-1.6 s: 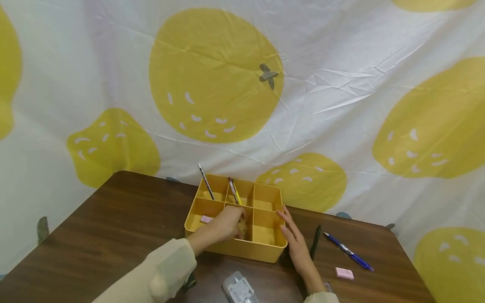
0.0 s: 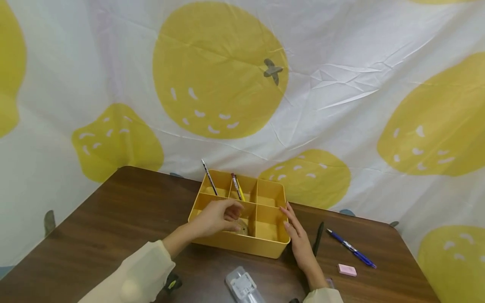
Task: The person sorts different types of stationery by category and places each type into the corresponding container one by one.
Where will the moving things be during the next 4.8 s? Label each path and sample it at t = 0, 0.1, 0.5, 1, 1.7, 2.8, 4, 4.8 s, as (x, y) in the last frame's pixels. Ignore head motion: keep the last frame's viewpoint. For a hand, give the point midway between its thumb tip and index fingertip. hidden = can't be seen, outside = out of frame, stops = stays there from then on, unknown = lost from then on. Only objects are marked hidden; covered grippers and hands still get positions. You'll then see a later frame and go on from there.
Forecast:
clear plastic compass case: (245, 288) (245, 288) (245, 288) (245, 288) (253, 296) (240, 275) (259, 296) (272, 275)
left hand: (245, 215) (246, 219) (255, 240) (263, 270) (264, 298) outside (274, 302) (279, 267)

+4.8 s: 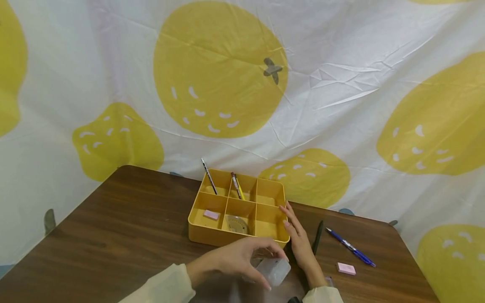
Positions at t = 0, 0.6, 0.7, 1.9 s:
clear plastic compass case: (271, 274) (272, 242) (272, 236) (266, 212)
left hand: (278, 266) (279, 233) (278, 227) (265, 198)

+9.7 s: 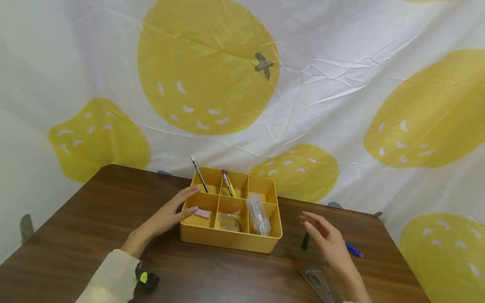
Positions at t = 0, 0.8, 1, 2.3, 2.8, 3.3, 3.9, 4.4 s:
clear triangle ruler: (318, 283) (318, 283) (316, 281) (311, 279) (310, 277) (314, 272) (307, 265) (294, 249)
right hand: (304, 214) (312, 260) (313, 268) (308, 269) (307, 269) (308, 261) (306, 253) (295, 241)

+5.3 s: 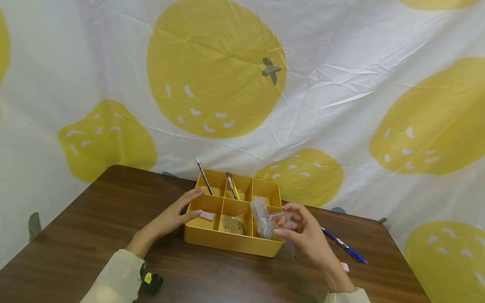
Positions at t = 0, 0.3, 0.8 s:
clear triangle ruler: (283, 224) (275, 218) (262, 209)
right hand: (280, 216) (270, 212) (259, 203)

